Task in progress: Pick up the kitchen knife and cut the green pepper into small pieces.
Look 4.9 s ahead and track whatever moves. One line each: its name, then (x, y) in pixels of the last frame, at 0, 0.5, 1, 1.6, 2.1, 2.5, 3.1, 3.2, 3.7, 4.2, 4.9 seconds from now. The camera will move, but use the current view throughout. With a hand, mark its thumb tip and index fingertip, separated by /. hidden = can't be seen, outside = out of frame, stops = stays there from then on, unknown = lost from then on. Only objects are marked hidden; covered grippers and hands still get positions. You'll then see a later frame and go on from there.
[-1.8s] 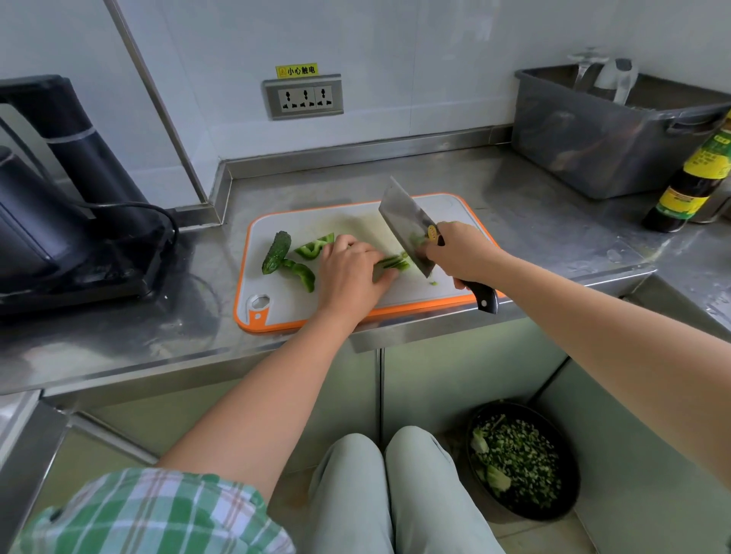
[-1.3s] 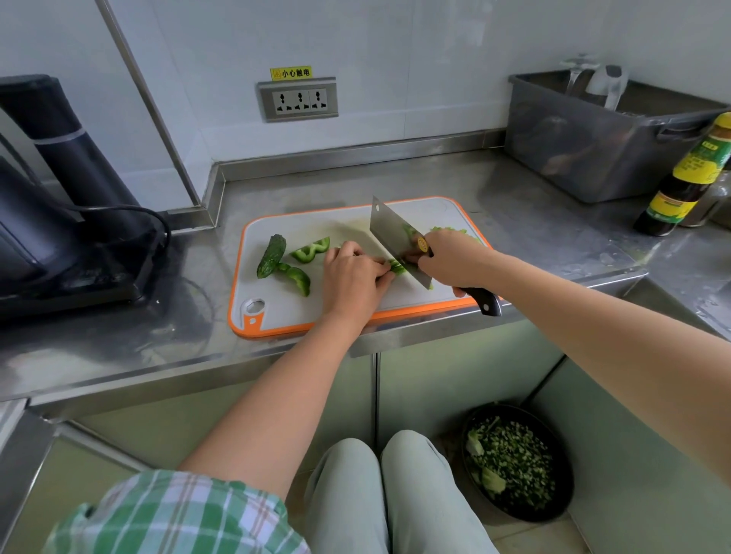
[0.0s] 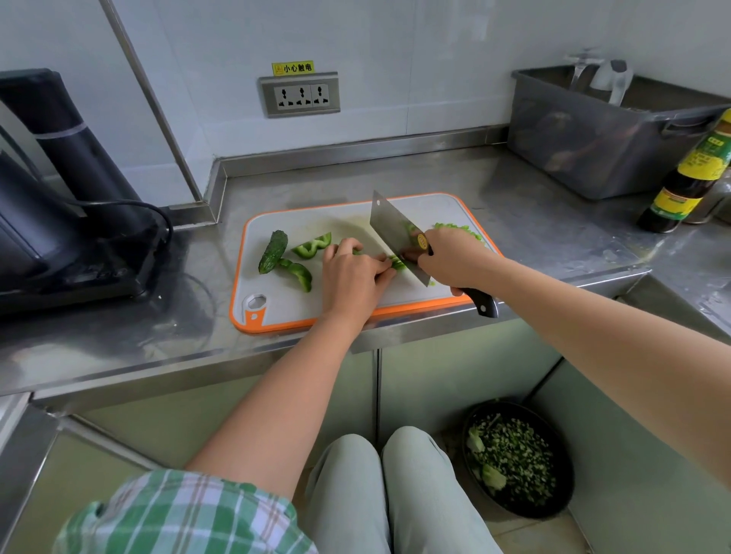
steel cleaver with black handle: (413, 243) (415, 241) (414, 240) (414, 243) (411, 250) (413, 243) (438, 237) (445, 232) (431, 242) stops
left hand: (388, 267)/(387, 261) (387, 271)/(385, 265) (386, 276)/(383, 269) (387, 282)/(386, 273) (387, 271)/(385, 264) (386, 273)/(385, 267) (391, 269)/(390, 262) (390, 268)/(390, 261) (392, 268)/(393, 259) (368, 269)/(364, 247) (396, 269)/(378, 259)
right hand: (431, 253)/(437, 259) (435, 251)/(438, 257) (429, 253)/(435, 259) (431, 255)/(437, 262) (427, 259)/(429, 262) (434, 255)/(437, 259) (456, 249)/(457, 251) (461, 246)/(462, 248) (434, 255)/(451, 262) (447, 253)/(458, 256) (442, 254)/(452, 261)

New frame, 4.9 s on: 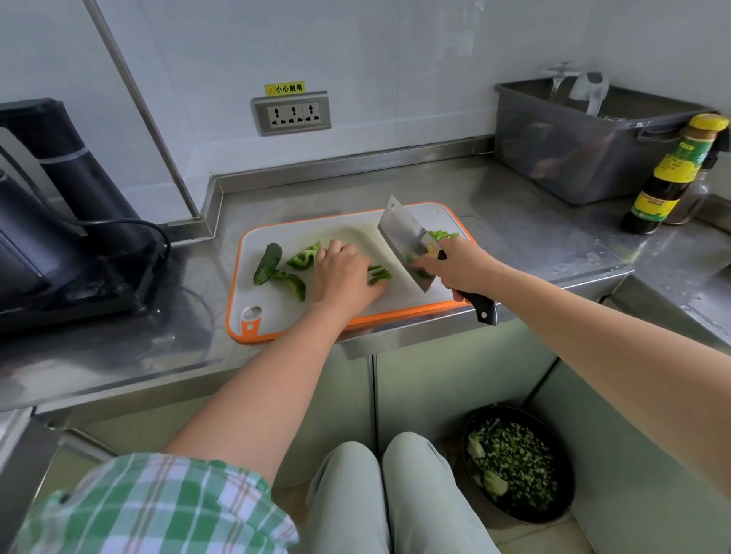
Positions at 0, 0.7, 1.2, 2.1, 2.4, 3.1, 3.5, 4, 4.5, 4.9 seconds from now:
steel cleaver with black handle: (418, 248) (415, 255) (407, 249) (407, 256) (402, 250) (403, 249) (401, 256) (401, 254) (401, 249) (398, 258)
left hand: (386, 277)/(369, 268) (384, 274)/(384, 268) (381, 277)/(381, 275) (379, 275)/(383, 272) (374, 278)/(378, 278) (377, 276)/(381, 275) (376, 276)/(382, 276) (374, 276)/(380, 273) (376, 276)/(379, 275) (374, 276)/(379, 280)
right hand: (429, 261)/(439, 268) (431, 263)/(435, 269) (425, 260)/(429, 268) (425, 266)/(426, 273) (421, 262)/(423, 268) (420, 262)/(424, 268) (419, 266)/(422, 272) (421, 264)/(423, 270) (420, 261)/(424, 266) (417, 267)/(419, 273)

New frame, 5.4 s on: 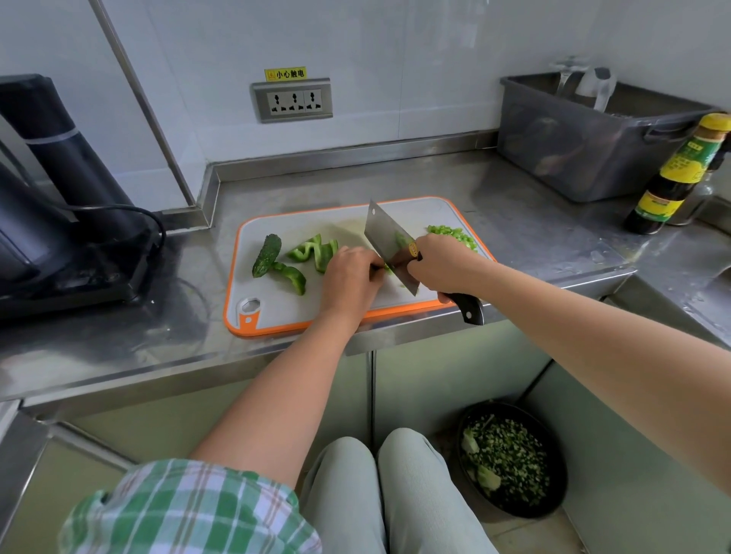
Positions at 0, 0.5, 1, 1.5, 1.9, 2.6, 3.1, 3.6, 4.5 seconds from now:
steel cleaver with black handle: (404, 252) (400, 244) (397, 252) (396, 255) (397, 250) (401, 239) (445, 243) (451, 246) (455, 244)
broad green pepper piece: (326, 252) (326, 252) (326, 252) (326, 252) (326, 252) (330, 249) (332, 247) (330, 244) (340, 263)
left hand: (373, 271)/(383, 270) (377, 271)/(379, 267) (371, 271)/(374, 274) (369, 272)/(373, 279) (368, 271)/(372, 272) (364, 263)/(369, 256) (341, 275)/(345, 259) (336, 273)/(348, 257) (337, 269)/(342, 258)
right hand: (424, 264)/(426, 268) (420, 257)/(421, 262) (417, 264)/(418, 269) (416, 266)/(419, 272) (419, 259)/(421, 266) (417, 252)/(423, 259) (461, 256)/(462, 258) (464, 262)/(468, 263) (463, 257)/(468, 258)

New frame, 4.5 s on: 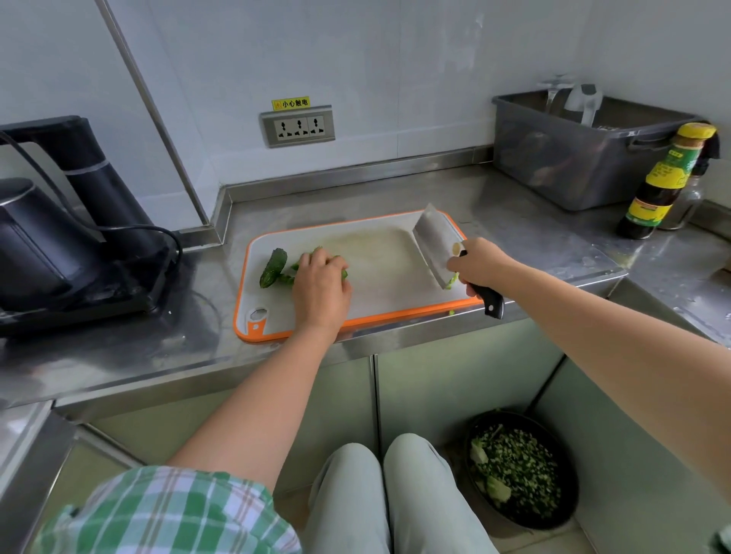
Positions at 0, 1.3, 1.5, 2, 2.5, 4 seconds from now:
steel cleaver with black handle: (447, 252) (458, 238) (430, 254) (392, 256) (407, 252) (388, 246)
pile of diced green pepper: hidden (444, 258) (446, 254) (451, 246) (440, 244) (444, 246)
left hand: (337, 279)/(342, 268) (418, 251)/(408, 265) (422, 217)/(426, 249) (384, 243)/(387, 255) (392, 234)/(404, 250) (368, 236)/(382, 248)
right hand: (455, 264)/(459, 265) (463, 244)/(465, 256) (425, 255)/(432, 253) (419, 253)/(403, 233) (425, 247)/(415, 236) (417, 249)/(407, 239)

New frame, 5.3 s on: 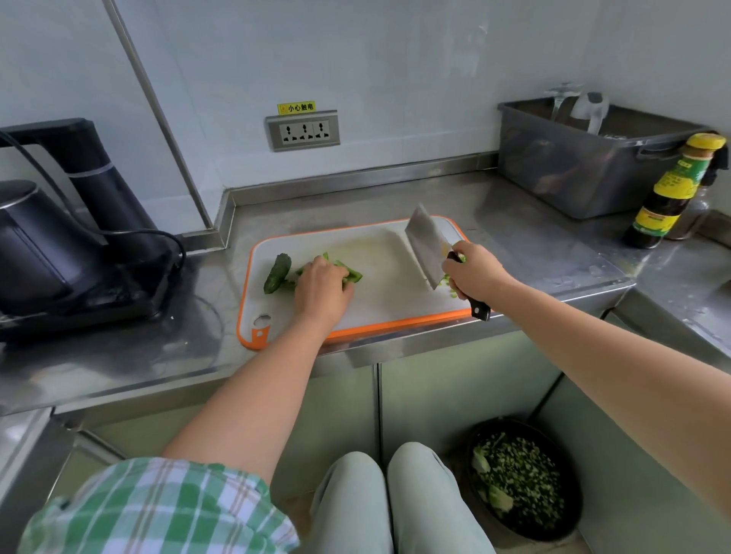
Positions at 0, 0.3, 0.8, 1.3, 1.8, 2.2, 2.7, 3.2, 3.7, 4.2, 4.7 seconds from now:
steel cleaver with black handle: (436, 252) (431, 259) (443, 253) (412, 270) (401, 276) (400, 273) (404, 263) (403, 269) (403, 274) (400, 274) (396, 275)
broad green pepper piece: (345, 273) (364, 277) (382, 284) (382, 284) (380, 282) stops
left hand: (348, 279)/(346, 275) (362, 288)/(363, 278) (380, 298)/(380, 281) (374, 277)/(365, 294) (384, 276)/(372, 293) (385, 292)/(373, 273) (385, 286)/(369, 259) (385, 286)/(369, 259) (384, 286)/(372, 263) (385, 288)/(374, 275) (386, 292)/(376, 275)
right hand: (452, 264)/(450, 265) (449, 270)/(446, 270) (456, 263)/(455, 267) (422, 284)/(426, 286) (408, 286)/(410, 284) (412, 284)/(410, 281) (418, 275)/(419, 276) (415, 276)/(414, 278) (416, 282)/(416, 284) (415, 284)/(415, 286) (412, 288)/(412, 289)

